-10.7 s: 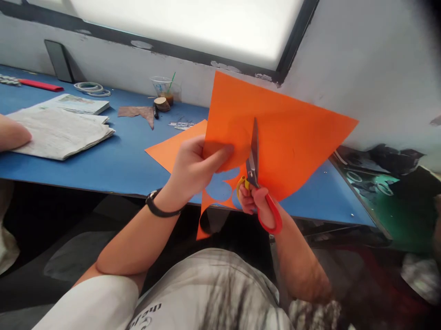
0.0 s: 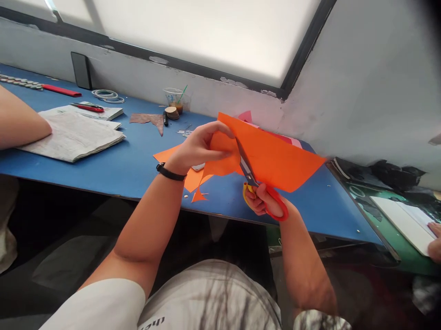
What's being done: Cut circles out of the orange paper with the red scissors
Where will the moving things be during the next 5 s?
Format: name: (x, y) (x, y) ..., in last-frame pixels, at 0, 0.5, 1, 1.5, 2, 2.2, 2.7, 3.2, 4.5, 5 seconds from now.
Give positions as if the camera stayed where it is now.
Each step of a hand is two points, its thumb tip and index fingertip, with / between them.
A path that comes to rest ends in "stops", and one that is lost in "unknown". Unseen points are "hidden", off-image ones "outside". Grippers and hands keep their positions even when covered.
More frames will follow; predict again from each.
orange paper sheet with cutouts: (256, 155) (253, 160) (253, 136) (235, 142) (234, 151) (234, 151) (234, 153) stops
red and yellow scissors: (253, 182) (254, 188) (255, 167) (242, 166) (242, 172) stops
left hand: (237, 155)/(230, 139) (238, 165)/(238, 147) (242, 143)/(244, 118) (223, 140)/(224, 124) (222, 147)/(226, 134) (221, 149)/(225, 135) (220, 153)/(227, 138) (220, 156)/(229, 139) (218, 158)/(230, 136) (221, 152)/(228, 137)
right hand: (258, 184)/(254, 199) (257, 191)/(256, 206) (256, 168)/(253, 183) (245, 163)/(245, 184) (242, 167)/(242, 187) (244, 168)/(243, 187) (243, 169)/(245, 189) (245, 169)/(244, 190) stops

